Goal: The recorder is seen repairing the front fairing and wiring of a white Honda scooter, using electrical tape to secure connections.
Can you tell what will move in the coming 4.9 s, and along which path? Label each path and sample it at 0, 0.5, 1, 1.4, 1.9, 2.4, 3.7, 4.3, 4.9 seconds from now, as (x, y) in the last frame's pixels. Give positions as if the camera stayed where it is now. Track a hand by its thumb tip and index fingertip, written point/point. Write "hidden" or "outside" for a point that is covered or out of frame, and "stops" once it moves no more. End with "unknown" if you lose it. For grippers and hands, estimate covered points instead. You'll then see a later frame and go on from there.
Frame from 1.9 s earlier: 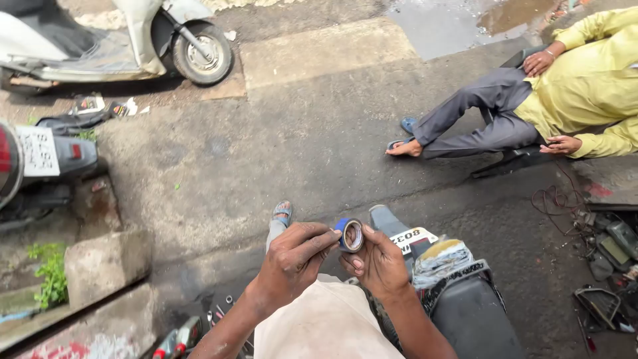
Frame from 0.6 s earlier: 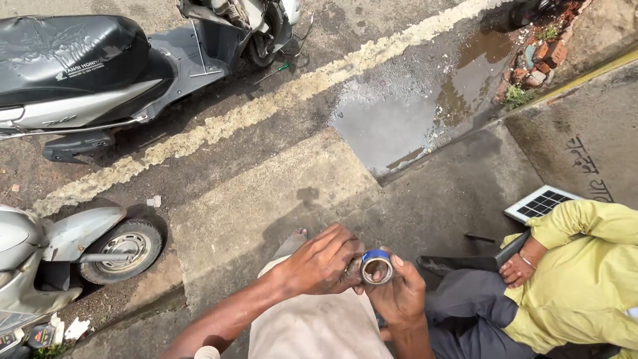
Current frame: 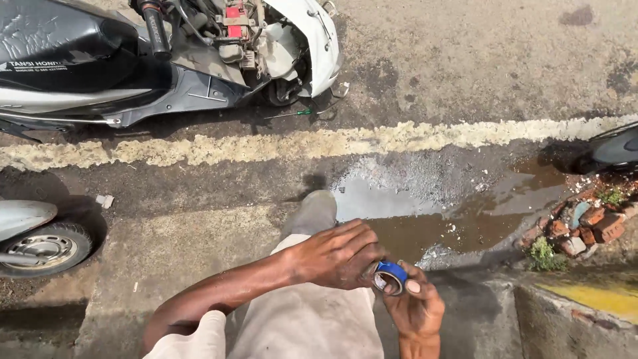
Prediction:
blue electrical tape roll: (390, 278) (461, 7) outside outside outside outside outside stops
left hand: (374, 288)/(381, 257) outside outside outside outside (260, 22)/(255, 27) (249, 35)/(251, 42) (252, 40)/(247, 45) (255, 33)/(251, 36)
right hand: (418, 291)/(399, 278) (469, 9)/(455, 16) outside outside outside outside outside stops

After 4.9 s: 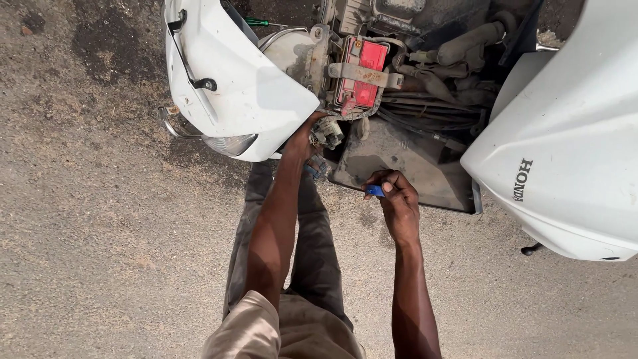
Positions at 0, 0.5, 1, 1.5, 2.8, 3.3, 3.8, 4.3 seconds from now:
blue electrical tape roll: (375, 190) (346, 188) (330, 163) (326, 160) (319, 172) (317, 169) (319, 172) (323, 170)
wiring harness with connector and black module: (327, 133) (310, 169) (301, 177) (295, 178) (288, 168) (287, 167) (284, 164) (290, 164)
left hand: (318, 115)/(323, 116) (304, 154)/(309, 157) (293, 176)/(301, 166) (307, 165)/(310, 160) (315, 175)/(310, 159) (309, 172)/(307, 156) (305, 172)/(306, 155) (315, 171)/(311, 158)
right hand: (386, 183)/(381, 190) (351, 183)/(343, 190) (332, 162)/(338, 164) (327, 160)/(330, 165) (318, 165)/(322, 174) (315, 162)/(323, 173) (321, 165)/(325, 176) (322, 163)/(330, 174)

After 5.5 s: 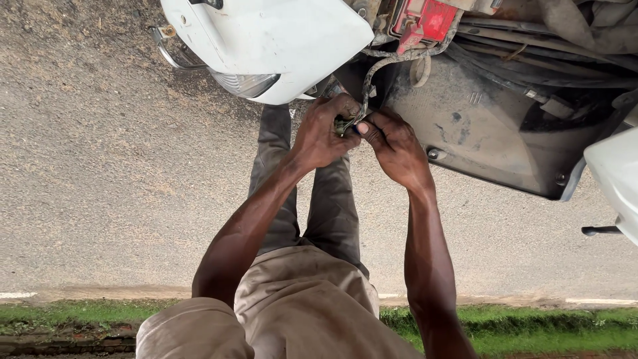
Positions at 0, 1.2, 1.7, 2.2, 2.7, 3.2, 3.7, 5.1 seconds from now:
blue electrical tape roll: (363, 128) (372, 133) (373, 130) (370, 119) (350, 123) (349, 124) (348, 124) (331, 76)
wiring harness with connector and black module: (343, 127) (338, 125) (344, 125) (321, 119) (319, 123) (316, 122) (317, 120) (331, 125)
left hand: (356, 133)/(354, 113) (365, 133)/(356, 113) (352, 128)/(352, 110) (339, 125)/(337, 86) (341, 128)/(333, 105) (343, 126)/(335, 105) (334, 121)/(336, 107) (337, 126)/(328, 107)
right hand: (357, 123)/(364, 129) (373, 132)/(377, 131) (368, 132)/(376, 134) (371, 117)/(378, 124) (352, 119)/(347, 121) (351, 122)/(346, 120) (350, 124)/(343, 126) (330, 79)/(333, 84)

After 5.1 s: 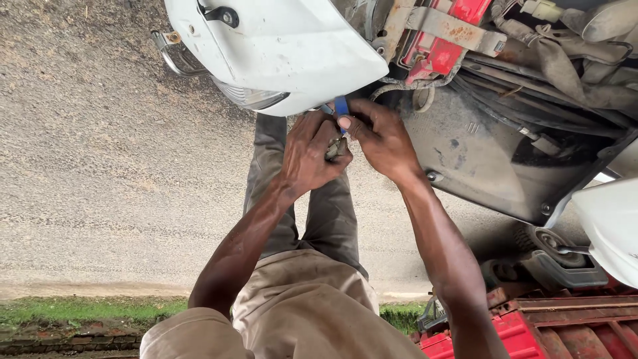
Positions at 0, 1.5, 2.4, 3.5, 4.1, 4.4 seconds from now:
blue electrical tape roll: (342, 107) (354, 120) (346, 113) (365, 127) (348, 111) (354, 120)
wiring harness with connector and black module: (336, 149) (337, 144) (349, 157) (343, 147) (350, 153) (352, 150)
left hand: (341, 150)/(335, 132) (342, 151)/(335, 131) (356, 155)/(349, 135) (345, 146)/(341, 138) (349, 146)/(350, 131) (352, 151)/(353, 124)
right hand: (342, 111)/(342, 113) (355, 125)/(353, 114) (335, 113)/(354, 104) (363, 135)/(362, 124) (345, 121)/(353, 102) (370, 139)/(375, 122)

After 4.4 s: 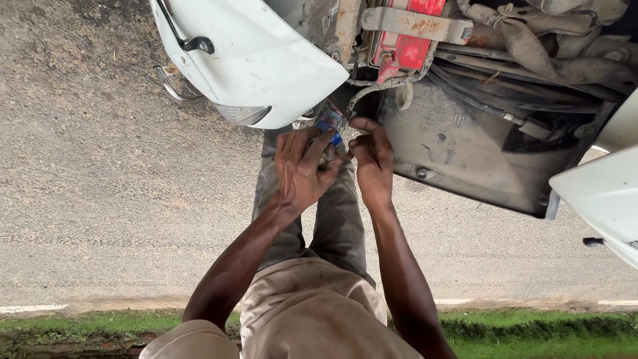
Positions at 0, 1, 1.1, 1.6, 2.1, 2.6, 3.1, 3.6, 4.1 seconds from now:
blue electrical tape roll: (330, 125) (330, 115) (323, 115) (352, 142) (343, 132) (333, 122) (354, 137) (346, 132) (338, 127)
left hand: (334, 155)/(329, 129) (333, 154)/(328, 147) (330, 148)/(329, 126) (330, 156)/(336, 124) (333, 151)/(327, 141) (338, 149)/(336, 126) (332, 153)/(335, 125) (341, 153)/(330, 147) (333, 147)/(334, 121)
right hand: (355, 141)/(358, 124) (310, 115)/(329, 109) (338, 101)/(353, 102) (348, 144)/(354, 142) (303, 118)/(316, 116) (340, 118)/(355, 114) (347, 147)/(355, 135) (306, 124)/(320, 118) (349, 149)/(349, 118)

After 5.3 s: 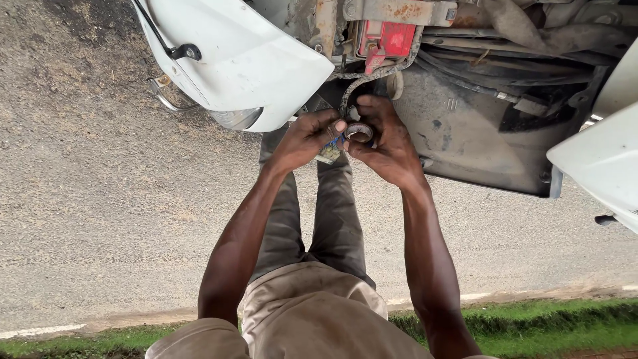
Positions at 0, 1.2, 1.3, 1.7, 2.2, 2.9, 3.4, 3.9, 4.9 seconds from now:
blue electrical tape roll: (358, 134) (350, 141) (349, 148) (351, 225) (361, 218) (331, 164) (327, 170) hidden hidden
wiring harness with connector and black module: (330, 152) (333, 147) (336, 146) (328, 135) (327, 135) (322, 145) (311, 145) (319, 125) (346, 107)
left hand: (345, 125)/(347, 133) (344, 125)/(336, 131) (347, 121)/(335, 129) (354, 134)/(335, 135) (330, 115)/(336, 123) (322, 109)/(328, 128) (334, 152)/(329, 136) (336, 133)/(307, 107) (349, 112)/(345, 83)
right hand: (346, 144)/(362, 101) (352, 141)/(349, 139) (350, 151)/(348, 148) (351, 226)/(347, 227) (363, 211)/(360, 216) (346, 140)/(326, 139) (337, 145)/(324, 140) (333, 139)/(320, 131) (348, 114)/(329, 102)

